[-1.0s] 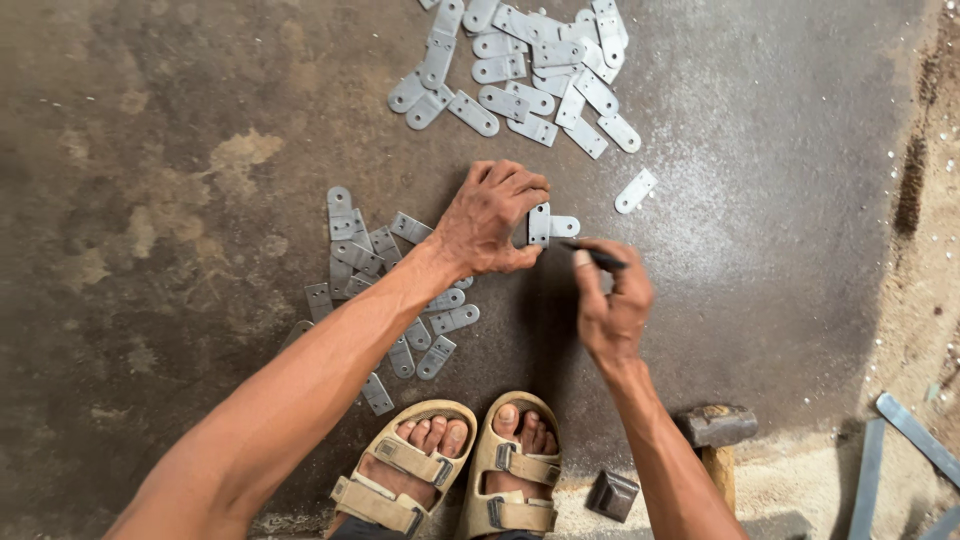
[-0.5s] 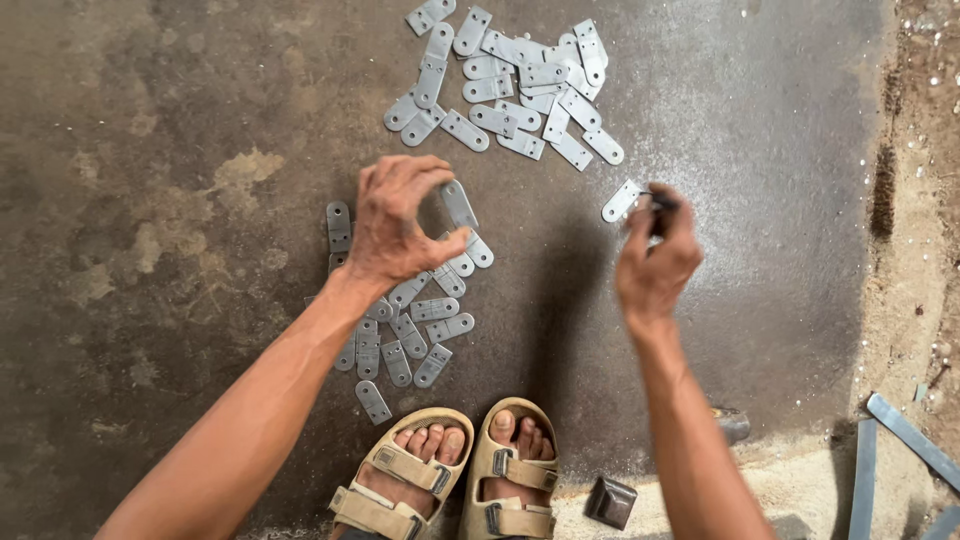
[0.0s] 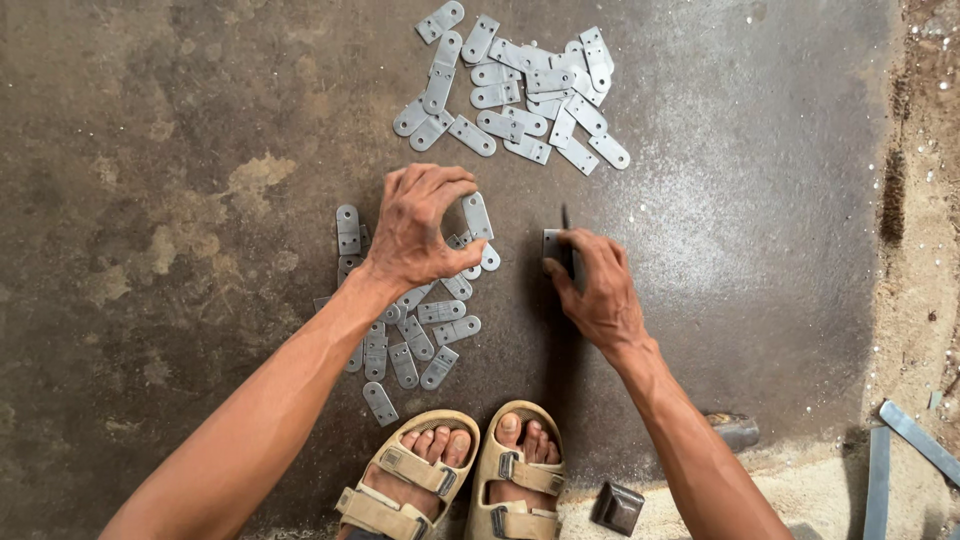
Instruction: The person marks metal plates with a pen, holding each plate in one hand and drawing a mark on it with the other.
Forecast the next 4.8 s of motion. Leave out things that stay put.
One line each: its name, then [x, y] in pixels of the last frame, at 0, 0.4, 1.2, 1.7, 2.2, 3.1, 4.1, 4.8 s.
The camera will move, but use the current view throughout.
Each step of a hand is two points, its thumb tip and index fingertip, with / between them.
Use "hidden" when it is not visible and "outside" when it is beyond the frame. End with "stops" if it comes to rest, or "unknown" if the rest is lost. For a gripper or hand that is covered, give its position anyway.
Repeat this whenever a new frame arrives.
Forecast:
black pen: [570, 240] [565, 230] [627, 239] [591, 233] [592, 231] [528, 236] [578, 279] [607, 247]
metal template plate with holes: [477, 216] [503, 218] [557, 220] [549, 218] [551, 219] [433, 176] [417, 255] [529, 243]
rounded metal plate with holes: [555, 245] [547, 237] [487, 250] stops
rounded metal plate with holes: [526, 148] [526, 148] [526, 148] [526, 148] [526, 148] [526, 148] [564, 286] [553, 226]
left hand: [478, 243]/[471, 188] [504, 243]/[504, 186] [548, 245]/[562, 188] [540, 244]/[555, 194] [541, 243]/[554, 195] [437, 197]/[422, 146] [419, 281]/[405, 219] [526, 268]/[534, 209]
right hand: [548, 266]/[561, 236] [561, 249]/[559, 216] [607, 241]/[620, 219] [583, 234]/[585, 222] [582, 232]/[584, 220] [517, 247]/[526, 226] [560, 285]/[570, 262] [588, 242]/[597, 215]

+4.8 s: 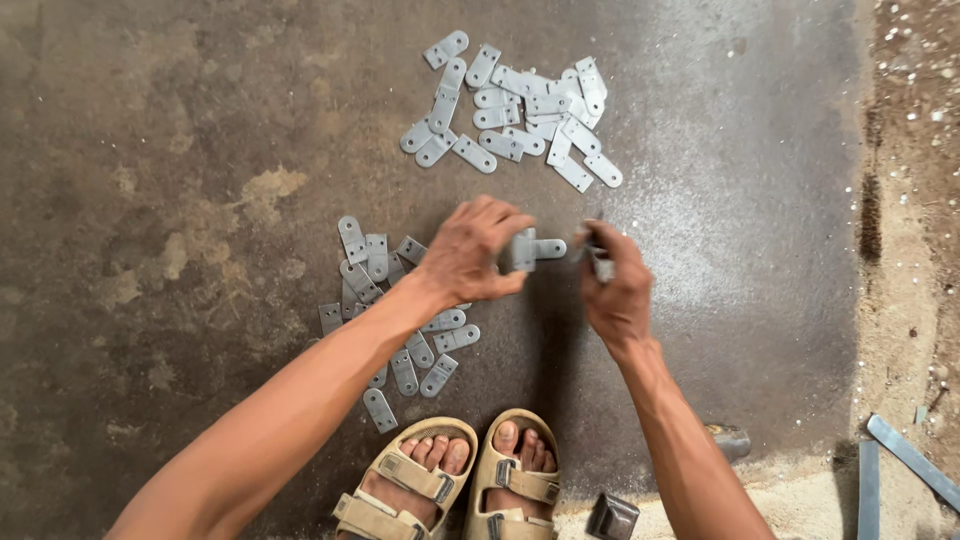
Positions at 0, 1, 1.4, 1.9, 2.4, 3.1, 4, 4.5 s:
black pen: [594, 252] [571, 238] [569, 237] [564, 244] [489, 178] [587, 253] [612, 244] [604, 240]
metal template plate with holes: [522, 251] [530, 231] [531, 232] [494, 211] [424, 231] [555, 223] [562, 231] [562, 233]
rounded metal plate with holes: [546, 249] [546, 249] [546, 249] [547, 236] [497, 218] stops
rounded metal plate with holes: [474, 153] [474, 153] [474, 153] [474, 153] [477, 153] [573, 244] [583, 238] [583, 238]
left hand: [519, 274]/[527, 219] [525, 260]/[535, 210] [526, 259]/[536, 212] [502, 237]/[491, 186] [430, 260]/[411, 207] [552, 248]/[563, 197] [555, 253]/[569, 209] [557, 256]/[570, 212]
right hand: [576, 248]/[585, 222] [564, 238]/[564, 228] [562, 237]/[562, 228] [561, 240]/[571, 226] [495, 180]/[480, 153] [593, 266]/[590, 230] [603, 243]/[601, 232] [595, 240]/[595, 230]

